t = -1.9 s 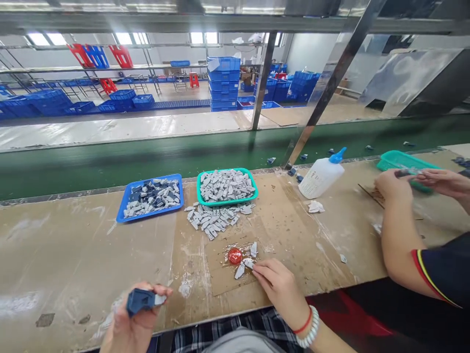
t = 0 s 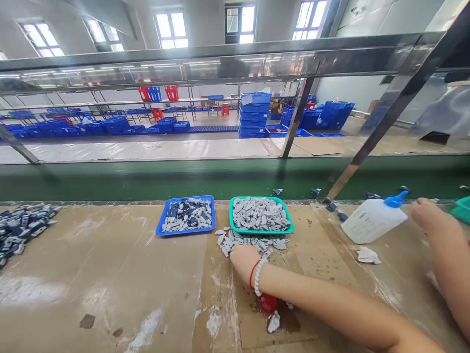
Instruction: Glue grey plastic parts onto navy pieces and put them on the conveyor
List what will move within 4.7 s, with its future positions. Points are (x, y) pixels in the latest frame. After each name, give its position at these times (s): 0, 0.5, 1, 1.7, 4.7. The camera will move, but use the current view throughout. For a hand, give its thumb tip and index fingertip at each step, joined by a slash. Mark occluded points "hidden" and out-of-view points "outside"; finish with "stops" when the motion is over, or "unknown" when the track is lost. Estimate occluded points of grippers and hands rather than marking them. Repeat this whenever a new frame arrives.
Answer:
navy piece with grey tip: (278, 191) (273, 185) (266, 177) (197, 295) hidden
small grey plastic part: hidden (274, 248) (312, 297) (289, 302) hidden

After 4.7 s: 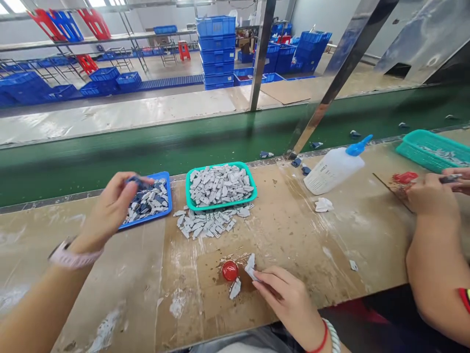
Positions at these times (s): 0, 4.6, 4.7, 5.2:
navy piece with grey tip: hidden (189, 168) (182, 164) (143, 247)
small grey plastic part: hidden (252, 251) (253, 256) (252, 284)
left hand: (122, 192)/(139, 193) (191, 160)/(189, 164) (189, 155)/(188, 159) (132, 234)/(150, 232)
right hand: (262, 282)/(251, 275) (258, 254)/(243, 249) (260, 262)/(245, 254) (261, 292)/(249, 286)

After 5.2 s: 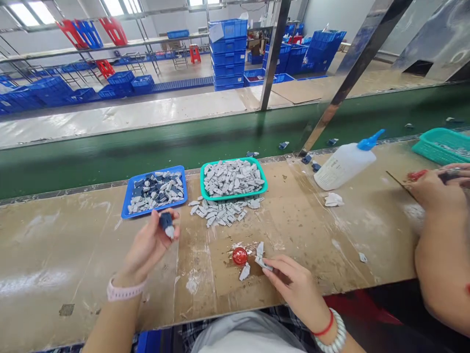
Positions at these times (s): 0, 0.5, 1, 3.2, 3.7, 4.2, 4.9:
navy piece with grey tip: (167, 224) (202, 277) (214, 271) hidden hidden hidden hidden
small grey plastic part: (263, 263) (252, 264) (261, 262) hidden hidden hidden hidden
navy piece with grey tip: (253, 154) (253, 154) (253, 154) (253, 154) (195, 160) (160, 208) (233, 261)
small grey plastic part: hidden hidden hidden (273, 215) (272, 240) (265, 247) (256, 257)
left hand: (158, 212)/(172, 212) (204, 280)/(213, 271) (208, 264)/(226, 265) (164, 175)/(163, 171) (202, 148)/(199, 148) (157, 206)/(163, 199) (244, 270)/(237, 253)
right hand: (271, 269)/(259, 264) (261, 276)/(251, 269) (270, 263)/(257, 260) (267, 220)/(261, 219) (281, 249)/(272, 243) unknown

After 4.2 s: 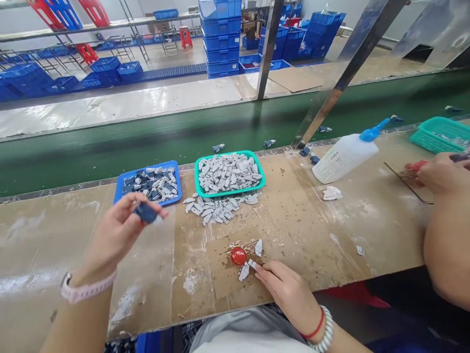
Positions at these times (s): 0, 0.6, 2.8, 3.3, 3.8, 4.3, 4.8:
white glue bottle with blue nozzle: (345, 157) (345, 157) (337, 157) (332, 192) (326, 243) (317, 317) (314, 313)
navy piece with grey tip: (147, 213) (228, 264) hidden hidden hidden hidden hidden
small grey plastic part: (264, 246) (254, 259) hidden hidden hidden hidden hidden
navy piece with grey tip: (218, 148) (218, 148) (218, 148) (180, 161) (108, 187) (136, 267) (145, 279)
left hand: (145, 209)/(152, 201) (242, 274)/(234, 255) unknown

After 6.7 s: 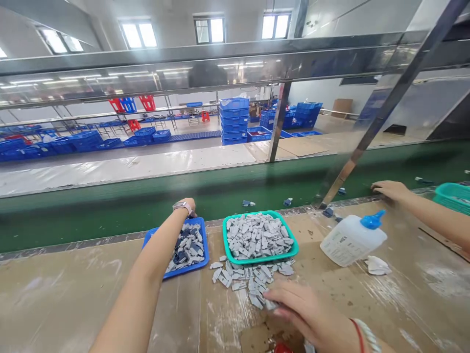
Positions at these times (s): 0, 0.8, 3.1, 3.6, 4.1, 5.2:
navy piece with grey tip: (193, 213) (328, 243) hidden hidden hidden hidden
small grey plastic part: (269, 303) outside hidden hidden hidden hidden
navy piece with grey tip: (248, 204) (248, 204) (248, 204) hidden hidden outside
small grey plastic part: hidden hidden (239, 302) (276, 335) outside outside
left hand: (199, 206)/(195, 206) (344, 265)/(337, 250) unknown
right hand: (282, 301)/(267, 301) outside (249, 305)/(241, 306) unknown

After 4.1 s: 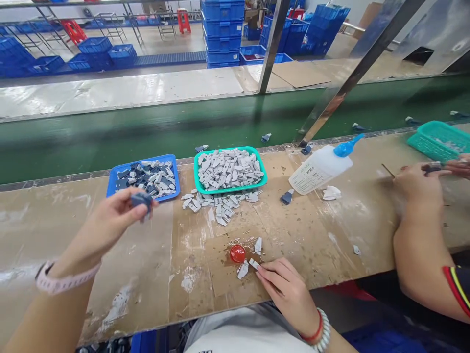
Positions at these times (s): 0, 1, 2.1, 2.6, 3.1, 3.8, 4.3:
blue tray of navy and grey parts: (144, 180) (144, 180) (129, 194) (70, 217) (79, 211) stops
small grey plastic part: (255, 264) (226, 271) hidden hidden hidden hidden hidden
navy piece with grey tip: (201, 148) (201, 148) (201, 148) (201, 148) (137, 157) (201, 285) (219, 266)
small grey plastic part: hidden hidden hidden hidden (262, 255) (263, 263) (261, 267)
right hand: (266, 275)/(253, 275) (242, 298)/(222, 300) (191, 240)/(182, 244) unknown

